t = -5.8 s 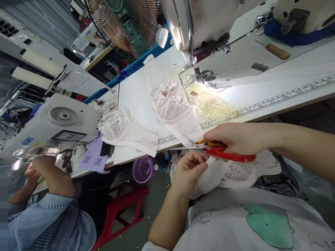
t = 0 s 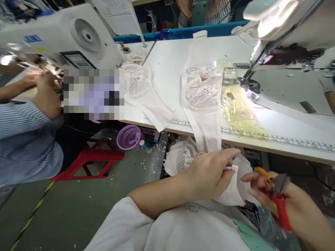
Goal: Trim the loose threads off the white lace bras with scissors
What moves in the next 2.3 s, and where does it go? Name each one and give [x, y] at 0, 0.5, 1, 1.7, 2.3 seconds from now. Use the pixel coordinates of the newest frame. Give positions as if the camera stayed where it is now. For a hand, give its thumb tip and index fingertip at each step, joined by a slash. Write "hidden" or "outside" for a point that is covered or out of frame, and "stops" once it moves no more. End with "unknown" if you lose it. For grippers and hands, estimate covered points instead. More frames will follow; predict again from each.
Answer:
red and orange scissors: hidden [285, 177] [281, 179] [251, 189] [248, 186]
white lace bra: [228, 188] [234, 189] [229, 192] [220, 184] [214, 184]
left hand: [230, 172]/[240, 154] [242, 175]/[241, 156] [238, 172]/[234, 183] [231, 166]/[225, 170] [226, 164]/[221, 166]

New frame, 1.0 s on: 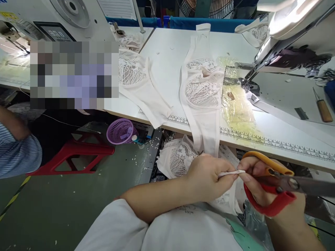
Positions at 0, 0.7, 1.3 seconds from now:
red and orange scissors: [280, 184] [247, 192] [244, 189]
white lace bra: [226, 195] [217, 187] [210, 186]
left hand: [237, 176]/[231, 186] [229, 169]/[223, 172] [225, 166]/[219, 168]
right hand: [239, 172]/[254, 177] [244, 200]/[233, 193] [238, 201]/[240, 199]

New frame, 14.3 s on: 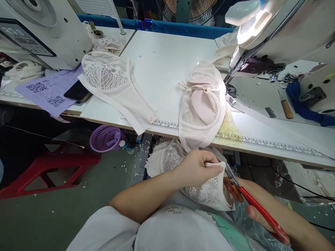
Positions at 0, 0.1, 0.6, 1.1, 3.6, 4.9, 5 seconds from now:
red and orange scissors: [243, 193] [241, 191] [240, 193] [270, 202] hidden [207, 172] [200, 163]
white lace bra: [208, 190] [208, 190] [209, 190] [205, 188] hidden [195, 102] [195, 102]
white lace bra: hidden hidden hidden hidden hidden [176, 197] [171, 188]
left hand: [224, 169]/[216, 173] [223, 169]/[216, 173] [224, 169]/[214, 172] [212, 166]/[206, 167] unknown
right hand: [249, 212]/[236, 202] [246, 210]/[236, 201] [231, 198]/[237, 202] [239, 203]/[239, 196] unknown

